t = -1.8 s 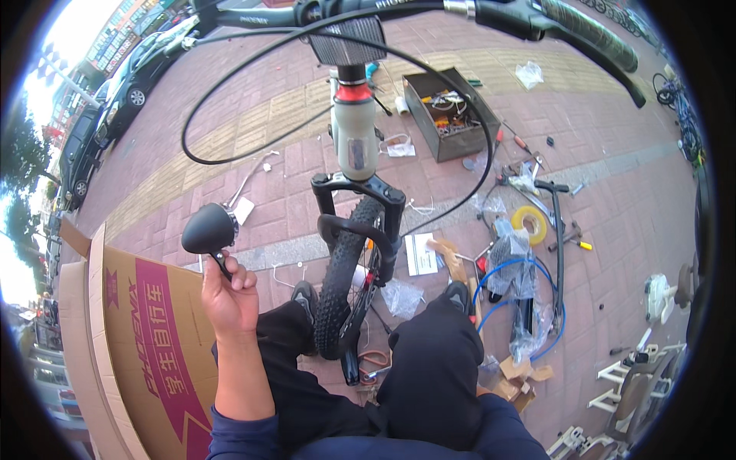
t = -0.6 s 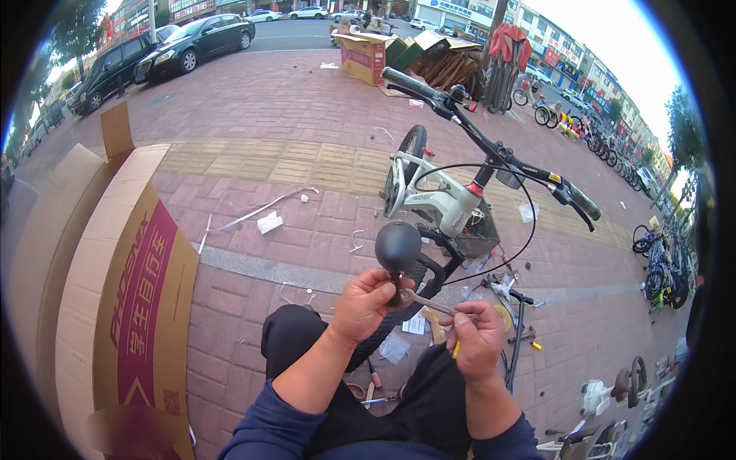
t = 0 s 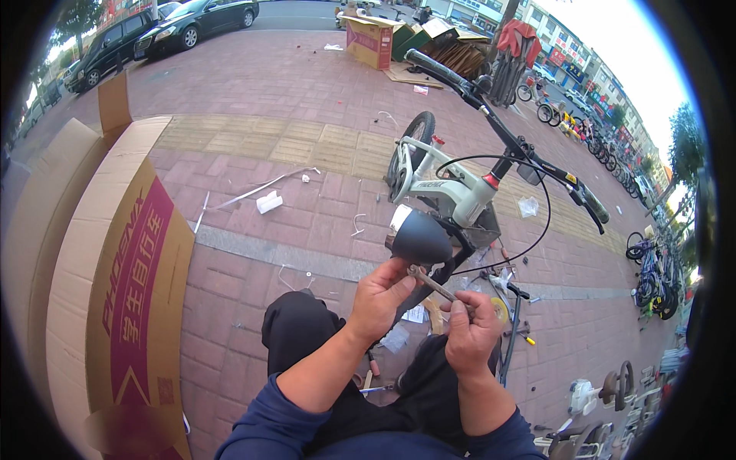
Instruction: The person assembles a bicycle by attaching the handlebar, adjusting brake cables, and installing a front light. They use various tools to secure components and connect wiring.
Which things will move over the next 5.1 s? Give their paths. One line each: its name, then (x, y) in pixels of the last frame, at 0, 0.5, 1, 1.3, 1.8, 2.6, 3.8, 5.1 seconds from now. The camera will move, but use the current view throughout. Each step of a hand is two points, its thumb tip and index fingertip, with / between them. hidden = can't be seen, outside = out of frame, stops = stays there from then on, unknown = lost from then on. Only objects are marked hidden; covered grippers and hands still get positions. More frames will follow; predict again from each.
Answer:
black and chrome bicycle headlight: (420, 238) (409, 240) (393, 241) (393, 241) (403, 245) (414, 259) (388, 248) (373, 257)
silver wrench: (435, 285) (416, 296) (368, 316) (360, 310) (361, 307) (379, 317) (362, 312) (350, 321)
yellow T-handle hex key: (471, 332) (474, 324) (493, 322) (493, 309) (490, 305) (475, 309) (461, 287) (448, 303)
left hand: (413, 279)/(417, 256) (396, 266)/(406, 258) (372, 266)/(397, 268) (374, 268)/(400, 268) (382, 269)/(408, 272) (396, 272)/(416, 282) (377, 261)/(393, 264) (360, 267)/(375, 268)
right hand: (456, 303)/(457, 295) (423, 320)/(424, 307) (526, 295)/(513, 276) (532, 282)/(519, 264) (512, 288)/(499, 274) (483, 285)/(479, 276) (467, 304)/(461, 282) (462, 299)/(450, 319)

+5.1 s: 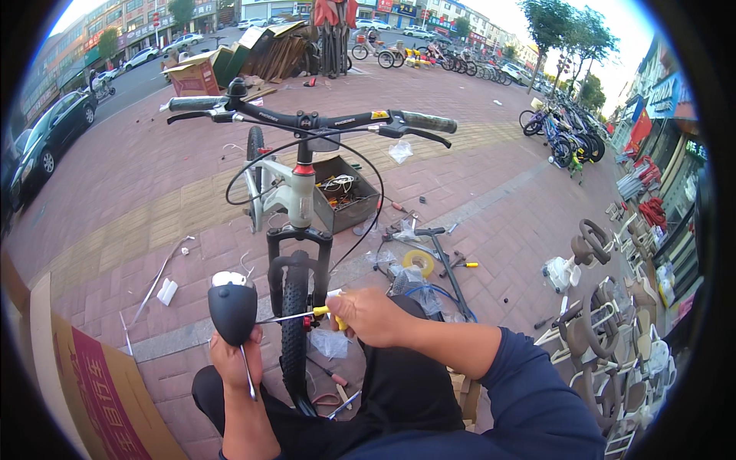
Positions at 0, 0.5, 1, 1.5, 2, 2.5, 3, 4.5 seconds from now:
black and chrome bicycle headlight: (232, 308) (241, 301) (245, 304) (267, 304) (267, 311) (261, 316) (269, 304) (295, 299)
silver wrench: (248, 373) (239, 358) (249, 361) (259, 362) (253, 373) (257, 388) (272, 355) (294, 349)
yellow T-handle hex key: (319, 312) (313, 303) (329, 314) (310, 329) (319, 343) (328, 347) (327, 329) hidden
left hand: (227, 323)/(240, 317) (240, 319)/(257, 317) (243, 318)/(257, 316) (255, 321)/(273, 322) (256, 323)/(271, 329) (241, 329)/(258, 334) (250, 322)/(266, 325) (281, 319)/(294, 319)
right hand: (326, 303)/(335, 322) (322, 332)/(320, 290) (323, 319)/(333, 286) (329, 337)/(338, 325) (332, 351)/(344, 344) (327, 358)/(328, 349) (329, 335)/(330, 339) (314, 356)/(291, 359)

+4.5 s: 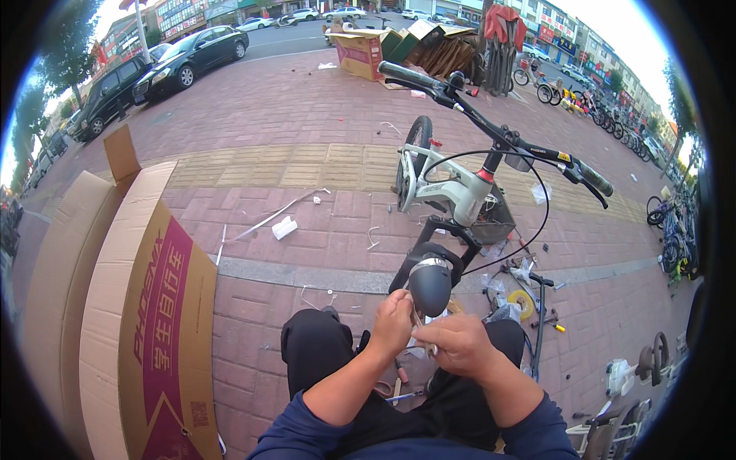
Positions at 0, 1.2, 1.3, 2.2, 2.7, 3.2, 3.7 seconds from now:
black and chrome bicycle headlight: (430, 285) (387, 201) (383, 202) (338, 204) (327, 241) (356, 248) (383, 289)
black plastic fender: hidden (381, 335) (381, 335) (350, 325) (415, 306) (404, 296) (427, 300)
left hand: (408, 298)/(419, 302) (369, 219)/(385, 228) (365, 220)/(381, 229) (330, 226)/(344, 231) (355, 250)/(362, 247) (391, 266)/(387, 250) (409, 317)/(406, 288)
right hand: (432, 340)/(416, 334) (415, 360)/(426, 362) (415, 365)/(425, 368) (344, 402)/(345, 396) (434, 335)/(438, 293) (423, 318)/(425, 273) (433, 291)/(425, 283)

